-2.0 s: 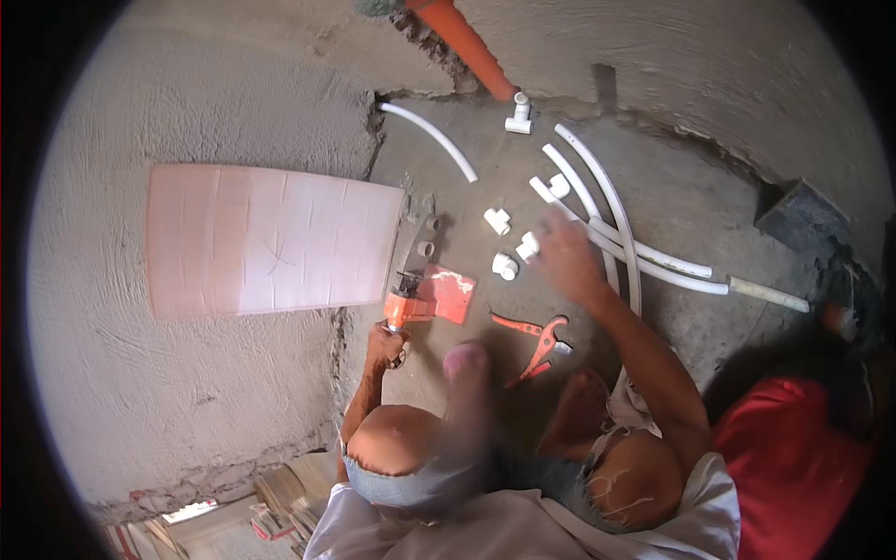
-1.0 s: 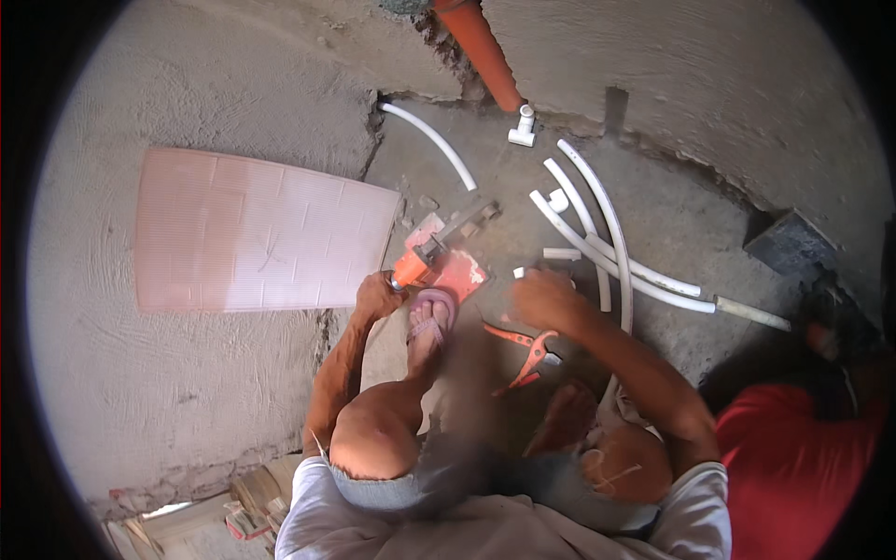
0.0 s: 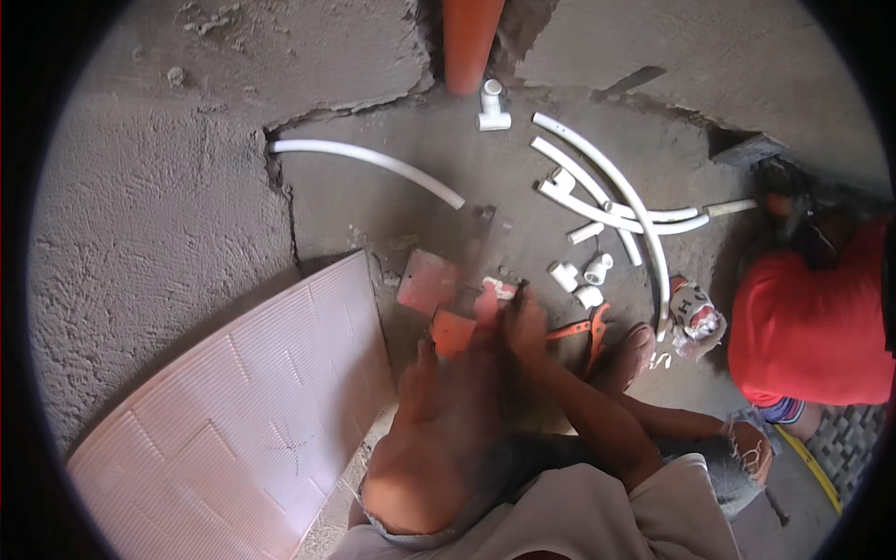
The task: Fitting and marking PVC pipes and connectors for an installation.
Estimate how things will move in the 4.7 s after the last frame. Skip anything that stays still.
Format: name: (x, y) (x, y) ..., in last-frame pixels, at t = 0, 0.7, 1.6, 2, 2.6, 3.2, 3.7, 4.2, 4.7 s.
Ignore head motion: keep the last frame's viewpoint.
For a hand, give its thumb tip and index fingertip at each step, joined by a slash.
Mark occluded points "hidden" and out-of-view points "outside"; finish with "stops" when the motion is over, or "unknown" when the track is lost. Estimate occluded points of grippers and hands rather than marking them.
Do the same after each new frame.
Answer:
orange pipe fusion welder: (456, 319) (385, 340) (428, 335) (427, 344) (433, 335) (431, 318) (428, 307) (424, 302) (422, 300)
white tee and elbow fitting assembly: (493, 109) (493, 109) (493, 109) (487, 113) (497, 136) stops
left hand: (495, 366)/(451, 334) (390, 410)/(384, 393) (419, 388)/(411, 367) (416, 386)/(406, 364) (418, 378)/(410, 354) (415, 370)/(406, 345) (406, 355)/(395, 330) (403, 349)/(393, 323) (401, 346)/(387, 320)
right hand: (503, 303)/(518, 300) (493, 311)/(493, 292) (526, 268)/(525, 274) (496, 136)/(494, 110) (457, 176)/(458, 157) (422, 186)/(428, 169) stops

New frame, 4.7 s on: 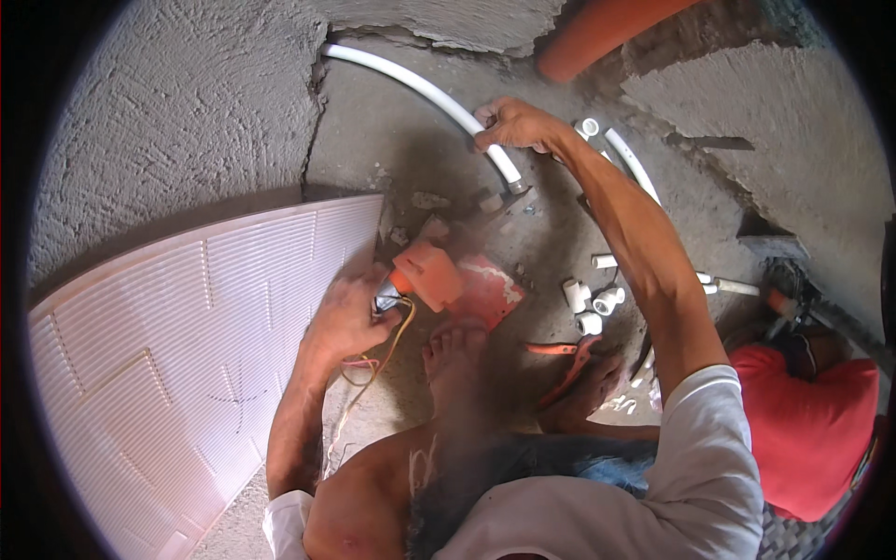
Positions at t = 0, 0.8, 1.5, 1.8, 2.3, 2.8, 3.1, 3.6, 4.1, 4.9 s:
orange pipe fusion welder: (434, 270) (431, 269) (431, 265) (432, 260) (429, 258) (429, 257) (421, 258) (425, 256) (395, 252) (427, 300)
white tee and elbow fitting assembly: (585, 130) (585, 130) (585, 130) (586, 152) (582, 147) (579, 239) (526, 253) (566, 225) (564, 234) (564, 234)
left hand: (396, 312)/(388, 279) (398, 306)/(391, 272) (399, 306)/(393, 273) (399, 303)/(392, 268) (394, 303)/(386, 267) (397, 302)/(392, 268) (387, 302)/(386, 277) (397, 301)/(390, 270) (382, 318)/(382, 291) (396, 344)/(387, 311)
right hand: (476, 146)/(479, 137) (477, 145)/(478, 138) (586, 138)/(606, 101) (576, 171)/(587, 124) (571, 163)/(593, 130) (547, 252)/(577, 235) (504, 277)/(523, 258) (547, 241)/(567, 229) (542, 245)/(575, 233) (469, 151)/(478, 137)

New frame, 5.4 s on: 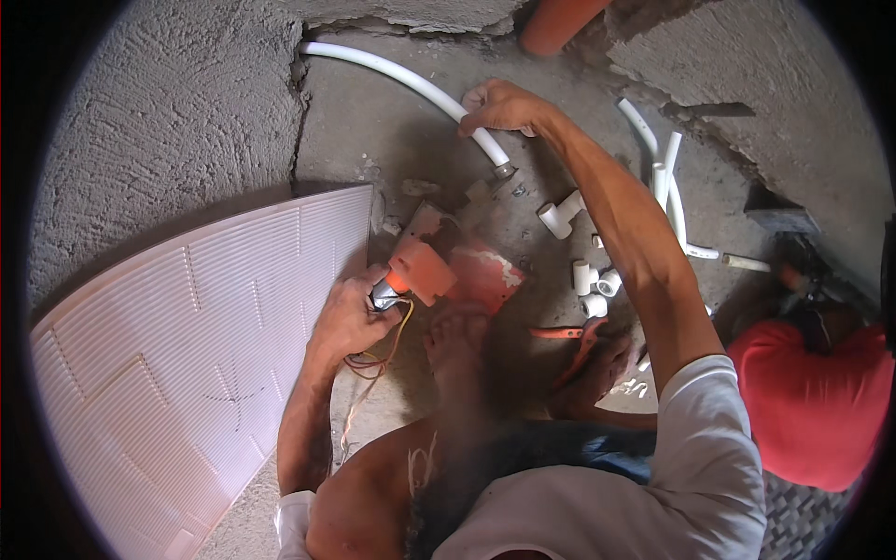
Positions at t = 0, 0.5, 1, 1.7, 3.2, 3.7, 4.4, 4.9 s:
orange pipe fusion welder: (428, 263) (428, 258) (428, 254) (428, 252) (421, 247) (421, 241) (420, 246) (445, 223)
white tee and elbow fitting assembly: (560, 216) (560, 216) (560, 216) (560, 216) (540, 191) stops
left hand: (395, 308)/(389, 269) (400, 302)/(395, 264) (399, 295)/(388, 257) (394, 293)/(393, 258) (389, 293)/(383, 256) (394, 296)/(380, 257) (394, 295)/(383, 259) (403, 284)/(394, 236)
right hand: (463, 131)/(470, 125) (465, 128)/(471, 122) (473, 117)/(480, 115) (540, 228)/(558, 216) (522, 207)/(537, 199) (522, 206)/(539, 202) (521, 205)/(535, 190) (521, 203)/(535, 191)

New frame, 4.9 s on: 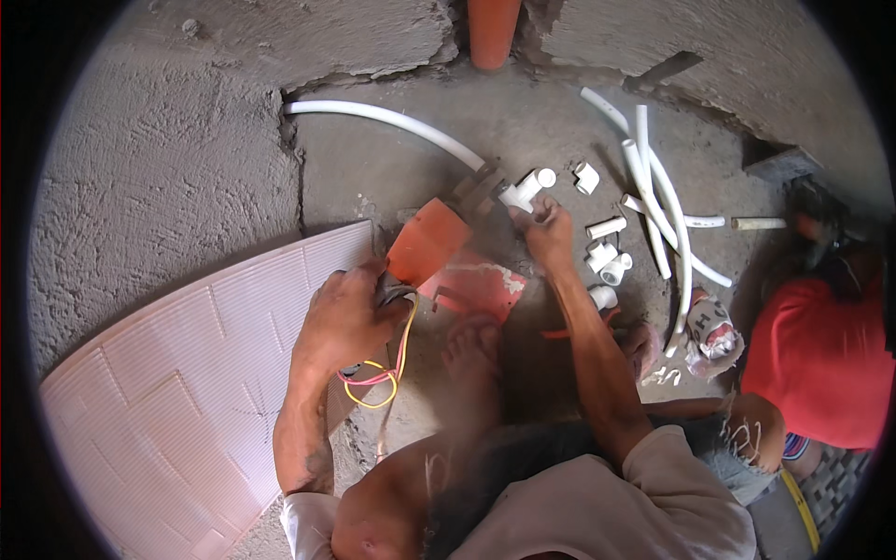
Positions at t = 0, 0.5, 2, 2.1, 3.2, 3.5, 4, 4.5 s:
orange pipe fusion welder: (428, 242) (420, 272) (425, 258) (423, 259) (427, 268) (432, 219) (428, 252) (423, 235)
left hand: (398, 302)/(386, 262) (409, 315)/(393, 281) (405, 312)/(389, 282) (404, 311)/(388, 282) (417, 311)/(393, 287) (390, 284)/(378, 248) (404, 308)/(385, 276) (398, 295)/(380, 264)

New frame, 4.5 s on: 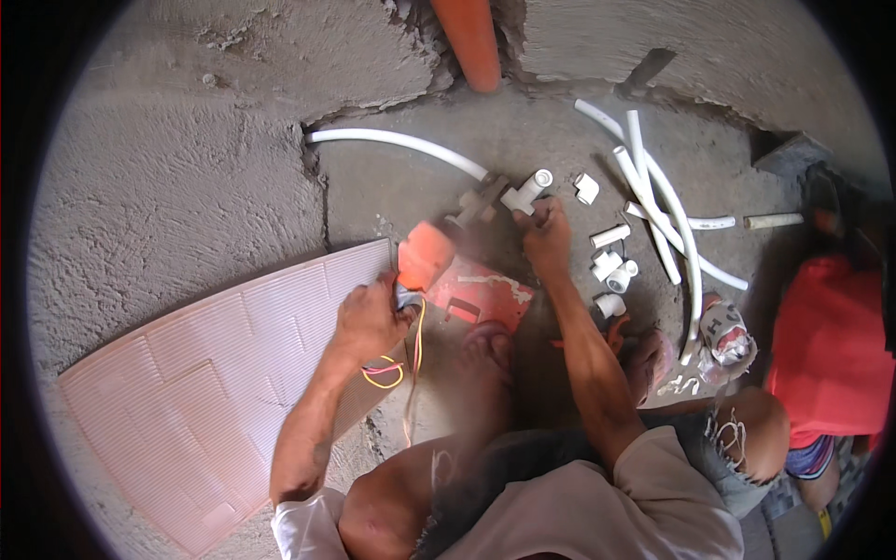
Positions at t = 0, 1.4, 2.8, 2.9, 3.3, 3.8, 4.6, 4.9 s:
orange pipe fusion welder: (430, 251) (473, 165) (451, 229) (437, 249) (425, 242) (477, 184) (431, 258) (457, 184)
white tee and elbow fitting assembly: (526, 193) (527, 186) (538, 151) (525, 174) (516, 173) (534, 184) (526, 186) (528, 180)
left hand: (408, 305)/(392, 277) (446, 211)/(425, 210) (444, 281)/(432, 268) (450, 284)/(441, 269) (413, 292)/(397, 273) (445, 258)/(428, 252) (412, 309)/(396, 279) (422, 236)/(410, 217)
right hand: (519, 211)/(534, 208) (513, 207)/(531, 203) (531, 178)/(543, 179) (479, 232)/(491, 227) (512, 192)/(530, 186) (517, 202)/(534, 200) stops

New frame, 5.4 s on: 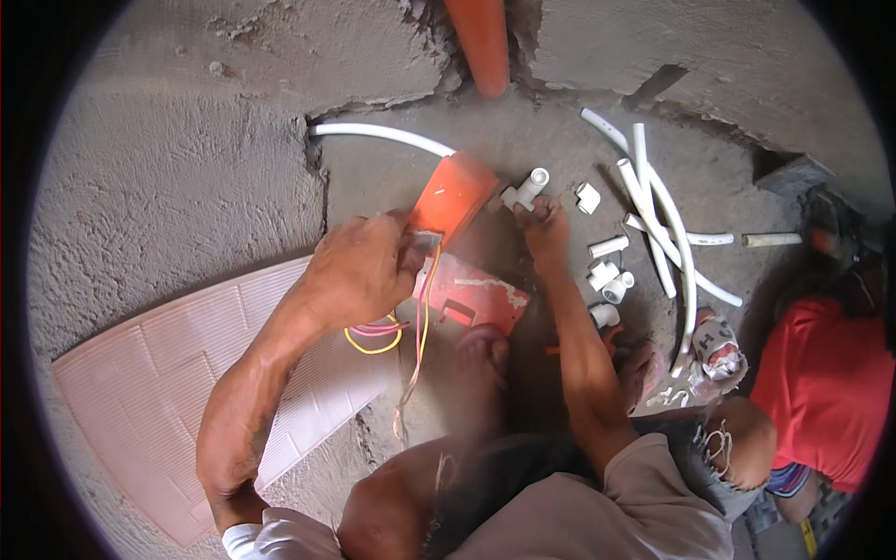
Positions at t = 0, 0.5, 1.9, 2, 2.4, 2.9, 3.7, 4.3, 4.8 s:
orange pipe fusion welder: (452, 200) (447, 222) (496, 153) (482, 178) (420, 264) (516, 140) (434, 229) (456, 195) (432, 238)
left hand: (420, 250)/(407, 233) (405, 283)/(397, 244) (466, 213)/(441, 212) (444, 240)/(427, 224) (405, 310)/(387, 282) (483, 174)/(468, 164) (386, 300)/(376, 266) (411, 262)/(398, 225) (394, 318)/(373, 280)
right hand: (519, 203)/(532, 203) (518, 209)/(517, 214) (515, 204)/(513, 208) (514, 203)/(513, 208) (511, 204)/(510, 208) (508, 205)/(505, 209) (513, 200)/(512, 202) stops

